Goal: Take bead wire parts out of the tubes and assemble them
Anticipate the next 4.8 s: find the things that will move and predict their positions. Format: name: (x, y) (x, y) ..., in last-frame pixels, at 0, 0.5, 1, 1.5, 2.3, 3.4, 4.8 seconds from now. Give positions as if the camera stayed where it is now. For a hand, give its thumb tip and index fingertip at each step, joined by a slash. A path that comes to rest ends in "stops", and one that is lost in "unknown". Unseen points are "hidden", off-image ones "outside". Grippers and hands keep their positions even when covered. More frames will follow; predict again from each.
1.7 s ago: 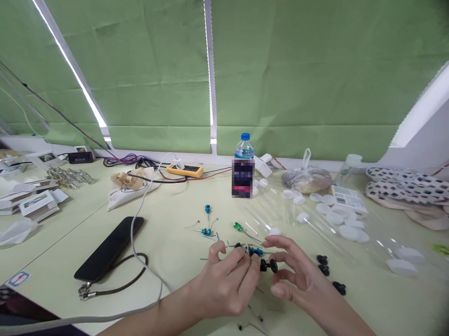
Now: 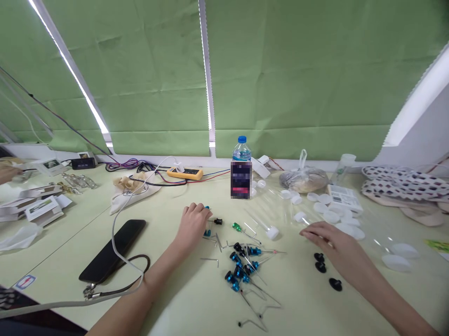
blue clamp with bead wire: (255, 251) (255, 251) (255, 251) (257, 267) (256, 265) (263, 275) (260, 267)
black thumb screw: (249, 250) (249, 250) (249, 250) (254, 257) (264, 271) hidden (268, 267)
left hand: (211, 213)/(211, 218) (243, 247)/(242, 247) (244, 246)/(242, 248) (263, 270)/(262, 261) (266, 277)/(263, 264) (258, 280)/(261, 270) (255, 273)/(258, 266)
right hand: (306, 231)/(303, 237) (296, 242)/(291, 243) (291, 254)/(282, 259) (282, 265)/(274, 272) (263, 266)/(262, 288) (263, 263)/(281, 300) (269, 275)/(267, 259)

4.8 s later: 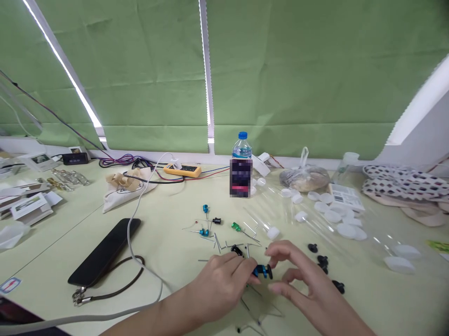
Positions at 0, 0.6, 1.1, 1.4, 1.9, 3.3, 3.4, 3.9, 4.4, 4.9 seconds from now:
blue clamp with bead wire: (261, 271) (263, 280) (260, 271) (263, 276) (262, 274) (262, 276) (263, 277) (263, 275) (231, 236) (199, 223)
black thumb screw: (269, 272) (270, 281) (271, 272) (275, 277) (274, 276) (276, 276) (277, 277) (274, 276) (302, 241) (300, 244)
left hand: (256, 278)/(259, 270) (260, 282)/(261, 276) (257, 278)/(259, 269) (260, 282)/(260, 271) (261, 282)/(259, 268) (259, 280)/(257, 266) (259, 281)/(257, 266) (259, 283)/(259, 268) (231, 240)/(232, 242) (195, 225)/(199, 228)
right hand: (270, 278)/(268, 262) (270, 270)/(278, 292) (269, 282)/(268, 259) (272, 283)/(274, 277) (273, 277)/(275, 269) (275, 279)/(272, 266) (274, 271)/(275, 277) (272, 266)/(271, 284) (304, 245)/(296, 238) (302, 240)/(306, 247)

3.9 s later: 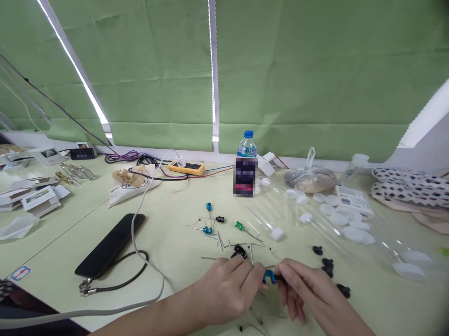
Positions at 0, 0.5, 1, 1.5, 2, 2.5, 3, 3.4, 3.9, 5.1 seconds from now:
blue clamp with bead wire: (269, 276) (237, 235) (204, 221) (199, 217) (194, 214) stops
black thumb screw: (280, 277) (309, 243) (306, 246) (310, 251) (316, 257) stops
blue clamp with bead wire: hidden (259, 269) (259, 269) (259, 269) (262, 271) (265, 278) (270, 271) (271, 281) (253, 252) (248, 255)
black thumb screw: hidden (251, 271) (251, 271) (251, 271) (258, 272) (266, 275) (277, 277) (268, 265) (258, 252) (256, 253)
left hand: (264, 283)/(264, 269) (235, 239)/(236, 241) (199, 223)/(203, 226) (206, 219)/(207, 218) (255, 272)/(257, 269) (273, 288)/(270, 276) (270, 280)/(259, 267) (277, 291)/(262, 300) (247, 247)/(240, 262) (249, 262)/(238, 269)
right hand: (277, 267)/(276, 285) (310, 247)/(302, 241) (307, 243)/(311, 249) unknown

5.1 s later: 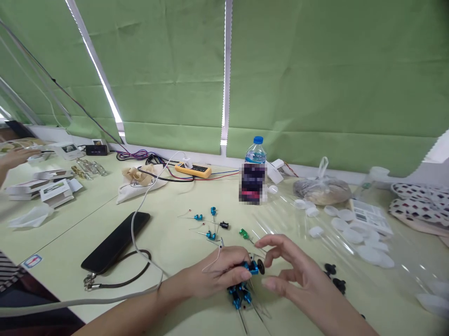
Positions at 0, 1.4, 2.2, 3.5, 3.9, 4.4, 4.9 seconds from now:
blue clamp with bead wire: (252, 268) (253, 270) (256, 276) (256, 268) (247, 254) (221, 234) (222, 242)
black thumb screw: (260, 266) (264, 268) (266, 275) hidden (262, 265) (300, 240) (307, 248)
left hand: (253, 277)/(241, 282) (254, 280)/(246, 285) (255, 284)/(248, 288) (254, 265)/(242, 277) (245, 240)/(239, 264) (223, 231)/(215, 243) (217, 235)/(218, 238)
right hand: (259, 271)/(257, 256) (260, 275)/(258, 265) (265, 268)/(262, 273) (260, 267)/(261, 279) (276, 277)/(263, 270) (301, 235)/(304, 242) (299, 252)/(295, 256)

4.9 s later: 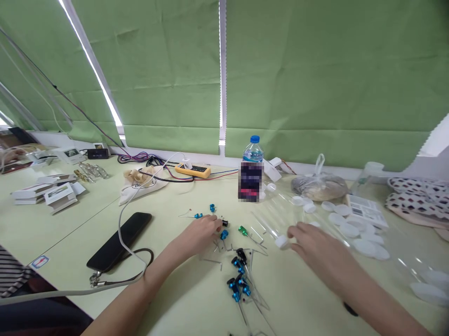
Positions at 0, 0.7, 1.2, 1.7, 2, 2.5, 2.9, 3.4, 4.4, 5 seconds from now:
black thumb screw: (303, 242) (313, 254) stops
black clamp with bead wire: (243, 257) (244, 245) (240, 238) (258, 262) (251, 252) (256, 259) (256, 259) (254, 258) (258, 263) (258, 262)
black thumb screw: (240, 252) (246, 247) (244, 235) (253, 246) (259, 252) (263, 260) (266, 260) (263, 258) (270, 264) (267, 263)
left hand: (217, 232)/(218, 235) (243, 239)/(233, 251) (246, 242)/(252, 244) (254, 266)/(254, 264) (247, 256)/(251, 258) (251, 264)/(254, 263) (248, 263)/(254, 261) (246, 263)/(254, 259) (254, 267)/(256, 262) (255, 267)/(256, 261)
right hand: (296, 246)/(292, 250) (255, 262)/(256, 272) (267, 248)/(269, 270) (260, 254)/(272, 282) (262, 259)/(260, 249) (263, 254)/(269, 269) (261, 251)/(263, 255) (267, 252)/(270, 227) (267, 256)/(273, 266) (269, 257)/(271, 255)

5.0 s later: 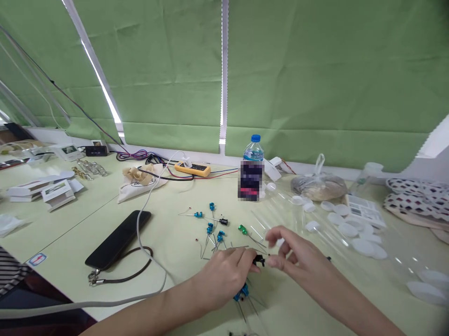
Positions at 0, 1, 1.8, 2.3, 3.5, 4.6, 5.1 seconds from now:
black clamp with bead wire: (258, 260) (255, 253) (247, 263) (251, 271) (207, 227) stops
black thumb screw: (267, 261) (267, 253) (255, 259) hidden hidden (305, 250) (305, 250)
blue clamp with bead wire and screw: (238, 264) (238, 264) (238, 264) (238, 264) (238, 264) (244, 235) (259, 264)
left hand: (256, 265)/(257, 260) (251, 260)/(252, 257) (252, 256)/(243, 277) (254, 263)/(246, 283) (204, 230)/(209, 228) (249, 242)/(255, 244) (252, 265)/(256, 269)
right hand: (269, 255)/(271, 253) (266, 257)/(267, 250) (270, 262)/(255, 267) (259, 261)/(252, 273) (306, 243)/(307, 248) (268, 253)/(262, 270) (264, 259)/(267, 275)

